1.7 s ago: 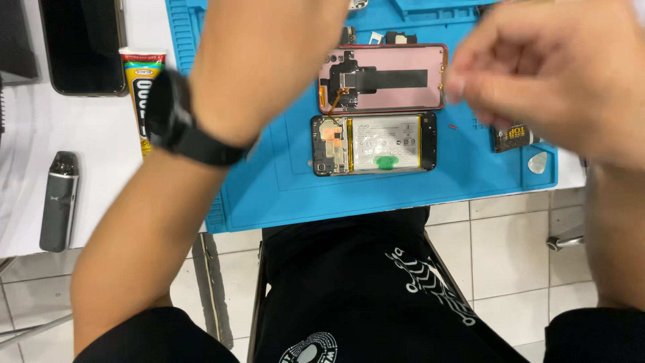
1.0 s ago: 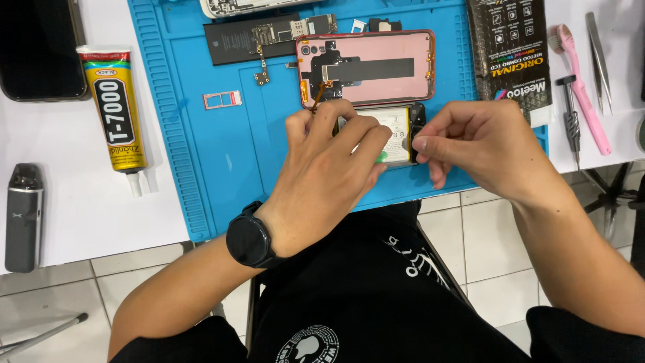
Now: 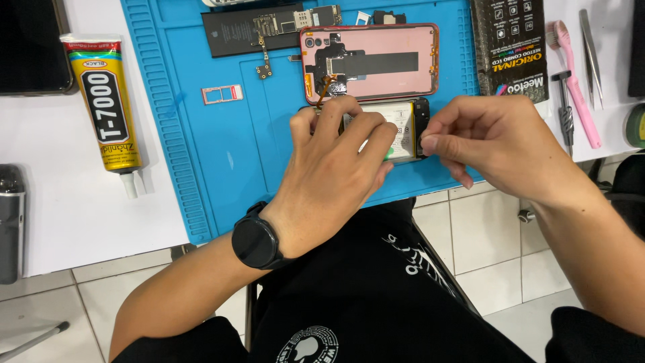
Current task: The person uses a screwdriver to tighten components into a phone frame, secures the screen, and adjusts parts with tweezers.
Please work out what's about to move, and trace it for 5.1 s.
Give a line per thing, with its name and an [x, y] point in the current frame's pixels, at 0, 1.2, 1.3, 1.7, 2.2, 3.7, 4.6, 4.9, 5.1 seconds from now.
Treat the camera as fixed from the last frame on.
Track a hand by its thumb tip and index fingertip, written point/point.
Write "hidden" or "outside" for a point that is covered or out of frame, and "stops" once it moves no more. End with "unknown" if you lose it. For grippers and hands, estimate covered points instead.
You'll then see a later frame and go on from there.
metal tweezers: [591, 57] [591, 57] [591, 57] [591, 57] [591, 57] [599, 52] [484, 125] [413, 111] [402, 114]
left hand: [383, 160]/[384, 138] [376, 160]/[383, 140] [378, 161]/[384, 140] [379, 164]/[387, 138] [378, 155]/[389, 139] [328, 61]/[347, 41] [336, 166]/[316, 109] [340, 167]/[313, 117] [339, 168]/[314, 126]
right hand: [422, 142]/[429, 148] [410, 141]/[445, 145] [412, 148]/[447, 148] [408, 118]/[447, 123] [413, 122]/[452, 125] [607, 76]/[600, 84] [457, 126]/[457, 116] [381, 120]/[392, 100] [371, 128]/[383, 109]

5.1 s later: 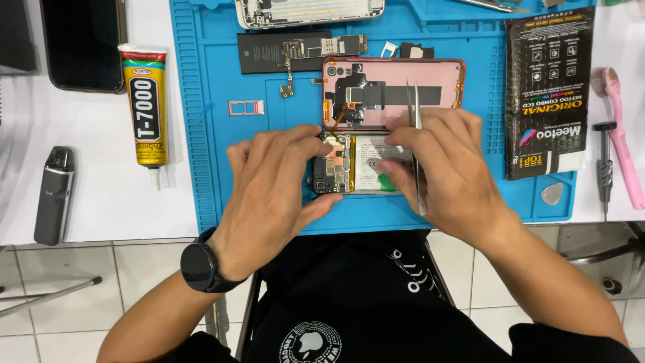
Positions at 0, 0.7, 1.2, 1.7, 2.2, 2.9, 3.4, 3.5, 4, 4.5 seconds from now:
black phone body with screen and battery: [377, 163] [375, 184] [372, 197] stops
red phone back cover with pink interior: [393, 96] [387, 116] [380, 131] stops
metal tweezers: [416, 149] [410, 176] [402, 187] [578, 178] [549, 174] [454, 79] [448, 79] [447, 79] [458, 81] [445, 85]
tiny red side button: [465, 150] [465, 150] [465, 150] [465, 150] [465, 150] [384, 103] [377, 101] [377, 102] hidden hidden
left hand: [345, 194]/[324, 151] [344, 216]/[318, 178] [341, 233]/[314, 189] [338, 233]/[315, 176] [334, 219]/[310, 163] [324, 89]/[343, 104] [340, 86]/[347, 105] [340, 85]/[347, 105] [361, 82]/[355, 105] [359, 80]/[354, 103]
right hand: [380, 160]/[395, 143] [375, 189]/[385, 170] [375, 194]/[381, 182] [545, 160]/[548, 155] [509, 156]/[515, 157] [405, 91]/[409, 92] [399, 90]/[405, 89] [398, 88]/[405, 89] [408, 85]/[415, 85] [400, 90]/[409, 86]

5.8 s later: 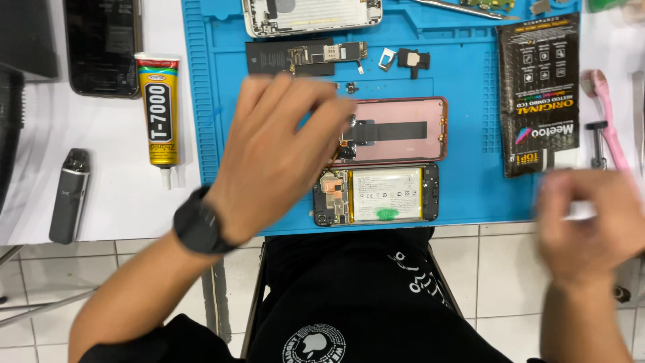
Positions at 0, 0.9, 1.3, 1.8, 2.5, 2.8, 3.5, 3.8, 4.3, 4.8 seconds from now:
black phone body with screen and battery: [376, 195] [376, 194] [377, 192] [391, 156] [386, 135] [386, 136] [382, 136] [386, 132] [391, 137] [399, 128]
red phone back cover with pink interior: [385, 131] [385, 131] [385, 131] [385, 131] [385, 131] [385, 131] [365, 96] [365, 124] [365, 164] [382, 156]
left hand: [327, 114]/[343, 115] [338, 228]/[316, 187] [335, 229]/[320, 178] [325, 165]/[301, 172] [296, 139]/[301, 117] [304, 146]/[307, 107] [308, 171]/[298, 105] [316, 150]/[331, 115] [313, 136]/[323, 107] [320, 135]/[334, 113]
right hand: [565, 171]/[564, 183] [409, 230]/[422, 197] [427, 217]/[428, 191] [418, 189]/[442, 117] [403, 176]/[416, 99] [401, 174]/[414, 99] [403, 171]/[409, 97] [411, 176]/[412, 98] [416, 181]/[413, 101] [437, 167]/[420, 104]

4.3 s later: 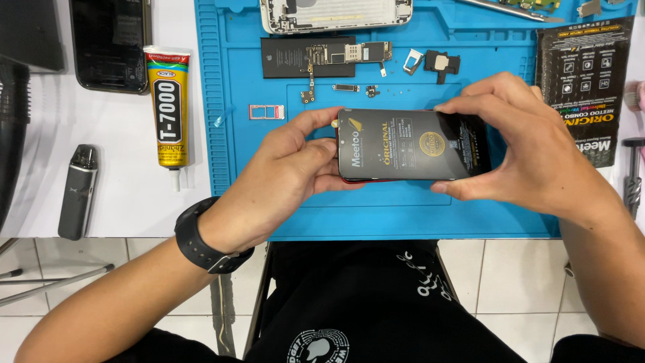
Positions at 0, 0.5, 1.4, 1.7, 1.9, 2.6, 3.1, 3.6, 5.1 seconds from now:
black phone body with screen and battery: [413, 145] [422, 136] [415, 162] [412, 169] [409, 189] [406, 237] [424, 234] [422, 218] [417, 211]
red phone back cover with pink interior: [388, 180] [408, 178] [400, 196] [397, 202] [393, 153] [403, 197] [423, 207] [421, 198] [422, 186]
left hand: [332, 145]/[343, 110] [341, 145]/[355, 119] [334, 159]/[351, 127] [333, 161]/[352, 136] [350, 182]/[360, 160] [356, 221]/[374, 209] [368, 226]/[385, 201] [394, 217]/[394, 194] [391, 212]/[391, 192]
right hand: [438, 194]/[441, 109] [462, 182]/[448, 112] [449, 208]/[443, 128] [443, 216]/[438, 135] [438, 231]/[438, 150] [429, 283]/[447, 199] [473, 230]/[467, 208] [473, 220]/[466, 199] [631, 223]/[593, 232]

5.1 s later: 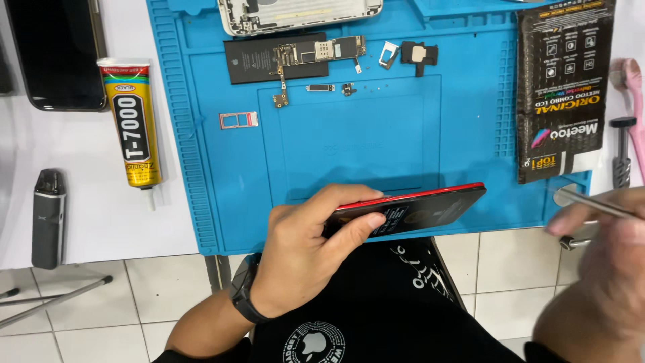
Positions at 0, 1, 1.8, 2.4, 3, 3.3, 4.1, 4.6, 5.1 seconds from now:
black phone body with screen and battery: [405, 215] [404, 216] [405, 215] [407, 214] [408, 214] [408, 212] [423, 223] [433, 226] [431, 231]
red phone back cover with pink interior: [405, 197] [402, 203] [405, 198] [402, 196] [404, 193] [404, 191] [427, 202] [435, 201] [431, 214]
metal tweezers: [605, 207] [526, 225] [530, 238] [528, 220] [524, 250] [525, 222] outside outside outside
left hand: [378, 218]/[377, 196] [382, 222]/[383, 200] [382, 219]/[382, 197] [383, 217]/[382, 195] [384, 215]/[381, 193] [384, 214]/[381, 193] [387, 222]/[383, 200] [394, 223]/[392, 205] [392, 234]/[392, 209]
right hand: [627, 208]/[588, 218] [463, 225]/[460, 216] [471, 242]/[461, 216] [445, 213]/[464, 197] [426, 223]/[439, 202] [439, 218]/[447, 198] outside [588, 196]/[573, 164] [466, 226]/[456, 199]

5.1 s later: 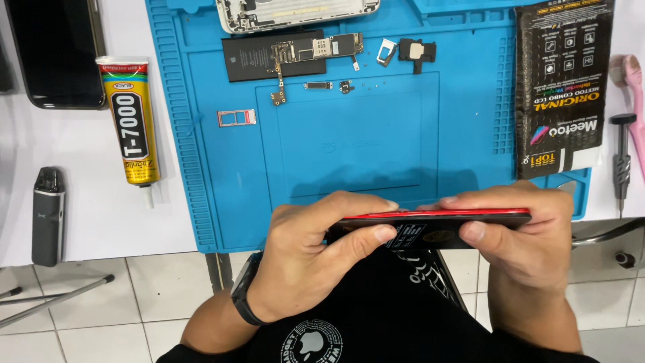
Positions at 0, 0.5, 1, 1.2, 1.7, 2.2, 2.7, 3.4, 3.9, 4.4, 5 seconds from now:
black phone body with screen and battery: [428, 231] [420, 225] [420, 224] [416, 221] [425, 208] [437, 214] [435, 210] [444, 239] [445, 232] [437, 239] [394, 199]
red phone back cover with pink interior: [428, 214] [418, 216] [418, 212] [416, 210] [425, 198] [440, 204] [436, 200] [445, 231] [444, 222] [438, 232] [394, 191]
left hand: [388, 234]/[388, 208] [394, 233]/[396, 212] [387, 233]/[381, 199] [375, 223]/[374, 200] [390, 219]/[382, 193] [437, 221]/[425, 198] [414, 212]/[407, 197] [439, 255]/[450, 214] [438, 244]/[441, 204] [445, 248]/[448, 221] [413, 219]/[405, 172]
right hand: [464, 226]/[454, 198] [435, 229]/[435, 206] [440, 220]/[441, 201] [439, 219]/[443, 199] [450, 209]/[452, 186] [461, 214]/[460, 192] [470, 228]/[478, 167] [442, 242]/[446, 203] [459, 234]/[468, 197] [452, 240]/[457, 200] [429, 201]/[441, 183]

